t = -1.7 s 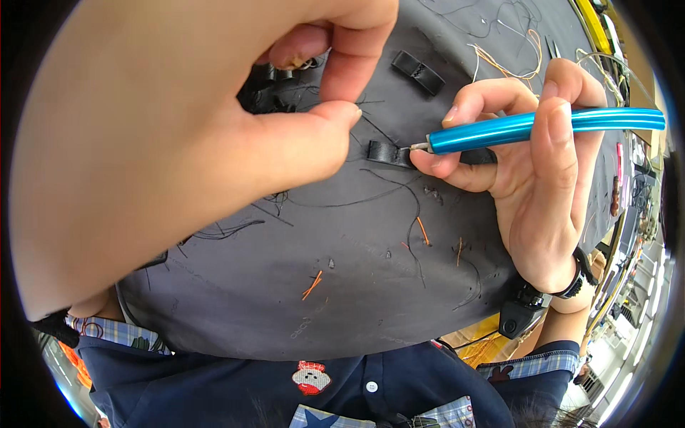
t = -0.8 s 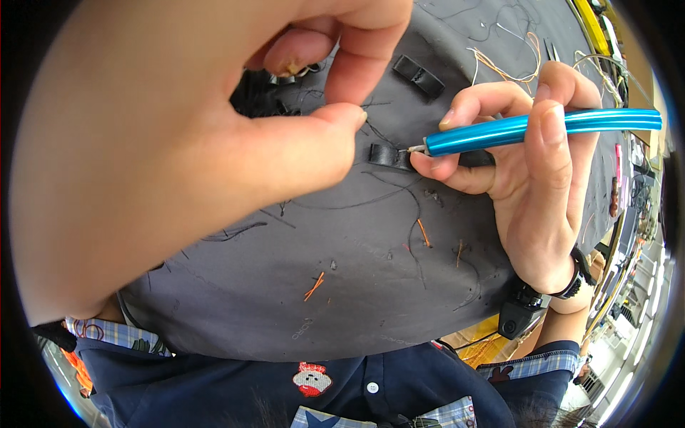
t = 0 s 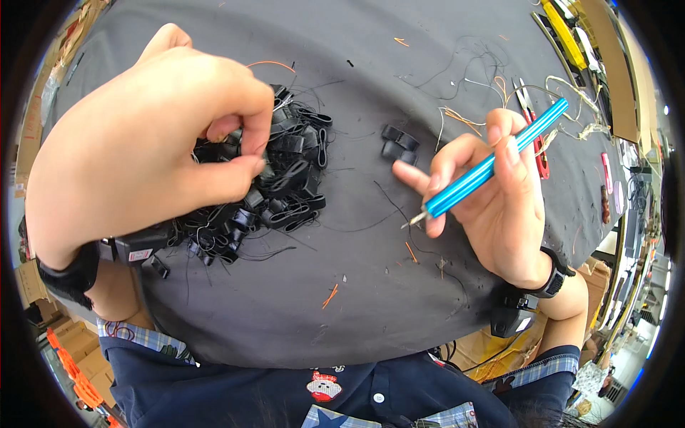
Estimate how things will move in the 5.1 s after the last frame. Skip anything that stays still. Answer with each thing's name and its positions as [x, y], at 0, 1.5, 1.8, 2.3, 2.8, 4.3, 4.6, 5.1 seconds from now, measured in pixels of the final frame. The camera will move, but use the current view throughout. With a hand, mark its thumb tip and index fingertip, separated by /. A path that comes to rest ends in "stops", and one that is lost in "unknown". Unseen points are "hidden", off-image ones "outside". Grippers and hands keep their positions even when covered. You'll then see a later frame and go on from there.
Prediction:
blue soldering pen: [492, 164] [486, 179] [513, 173] [479, 177] [473, 177] [477, 171] [479, 171] [492, 172]
black ribbon bow: [399, 153] hidden hidden hidden [420, 146] stops
black ribbon bow: hidden [445, 197] [470, 160] [433, 187] hidden [389, 207] stops
left hand: [225, 169]/[224, 154] [404, 190]/[436, 155] [383, 198]/[397, 155] [401, 203]/[435, 145] [364, 183]/[407, 163] [380, 194]/[375, 190] [376, 194]/[370, 189] [390, 198]/[397, 193]
right hand: [513, 130]/[487, 134] [449, 201]/[433, 181] [474, 166]/[454, 162] [446, 178]/[433, 182] [439, 181]/[435, 192] [500, 139]/[478, 138] [502, 139]/[480, 139] [507, 133]/[483, 137]

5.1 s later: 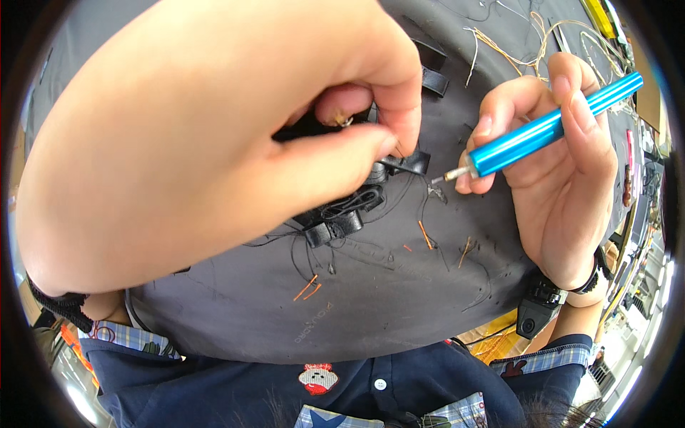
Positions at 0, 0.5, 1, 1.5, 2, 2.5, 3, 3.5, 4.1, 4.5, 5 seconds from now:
blue soldering pen: [550, 127] [578, 142] [590, 138] [606, 131] [589, 123] [563, 107] [553, 111] [558, 110] [579, 138] [594, 130] [591, 125]
black ribbon bow: [407, 162] [423, 143] [406, 121] [440, 148] [426, 156] [427, 156] [425, 155] [425, 153] [416, 110] stops
left hand: [404, 154]/[417, 145] [348, 183]/[375, 130] [361, 143]/[385, 114] [413, 202]/[426, 114] [403, 182]/[426, 129] [388, 161]/[404, 144] [366, 156]/[376, 134] [369, 150]/[376, 134] [248, 191]/[210, 164] [332, 95]/[344, 53] outside
right hand: [577, 79]/[537, 77] [599, 82]/[559, 87] [600, 77]/[563, 82] unknown

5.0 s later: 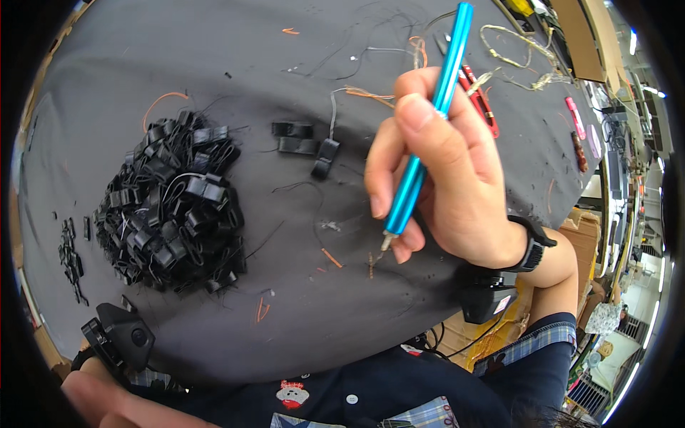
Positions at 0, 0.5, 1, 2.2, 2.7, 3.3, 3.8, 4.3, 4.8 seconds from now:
blue soldering pen: [435, 126] [440, 123] [416, 126] [337, 191] [408, 143] [385, 164] [380, 168] stops
left hand: outside [235, 227]/[250, 184] [268, 180]/[250, 148] [248, 235]/[261, 217] [266, 254]/[271, 219] unknown
right hand: [411, 93]/[393, 103] [417, 97]/[407, 115] [384, 126]/[379, 136] [323, 253]/[347, 236] [384, 115]/[383, 115] [382, 132]/[377, 114] [379, 140]/[373, 120] unknown

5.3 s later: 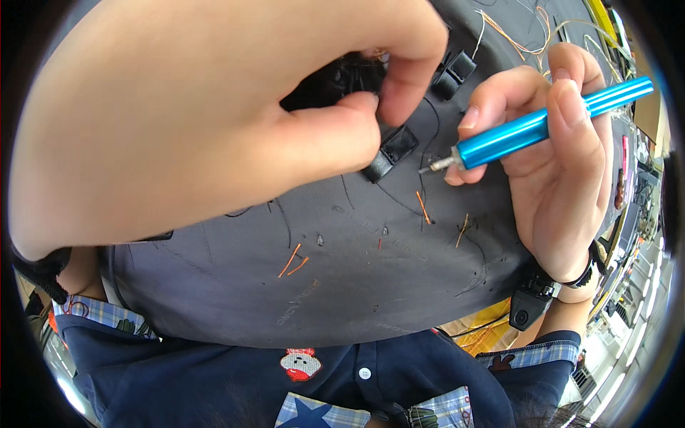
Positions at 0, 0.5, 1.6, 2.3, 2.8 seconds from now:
blue soldering pen: [549, 122] [559, 129] [581, 150] [574, 162] [611, 145]
black ribbon bow: hidden hidden [389, 170] [382, 151] [433, 126]
right hand: [580, 72]/[539, 59] [598, 88]/[558, 74] [621, 114]/[581, 96] [591, 118]/[546, 116] [627, 94]/[581, 90]

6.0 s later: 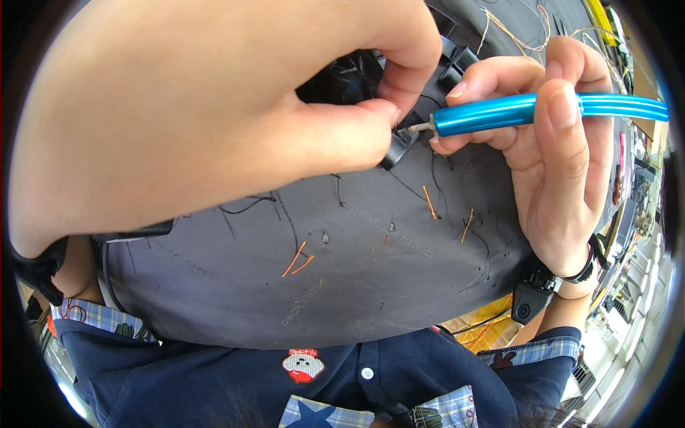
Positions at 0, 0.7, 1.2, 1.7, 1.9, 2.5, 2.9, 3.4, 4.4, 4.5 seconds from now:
blue soldering pen: [544, 107] [544, 107] [544, 106] [572, 161] [584, 168] [620, 149] [613, 151] [610, 166] [607, 155] [607, 152]
black ribbon bow: [457, 66] [457, 66] [457, 66] [457, 66] [457, 66] [457, 66] [457, 66] [389, 62] [577, 125] [577, 125]
black ribbon bow: hidden hidden hidden [378, 131] [378, 131] [361, 56] [418, 52] hidden hidden hidden

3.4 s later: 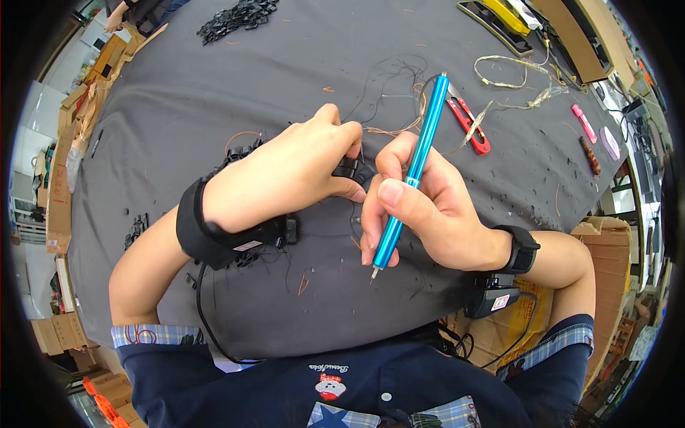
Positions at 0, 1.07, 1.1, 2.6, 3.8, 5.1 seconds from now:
blue soldering pen: [414, 177] [412, 173] [410, 171] [445, 168] [423, 168] [384, 170]
left hand: [349, 178]/[346, 151] [317, 188]/[322, 171] [315, 188]/[320, 171] [364, 197]/[341, 173] [275, 240]/[265, 232] [324, 195]/[319, 190]
right hand: [385, 189]/[385, 180] [383, 180]/[383, 176] [381, 179]/[382, 176] [415, 169]/[423, 166] [392, 170]/[404, 169] [358, 169]/[368, 200]

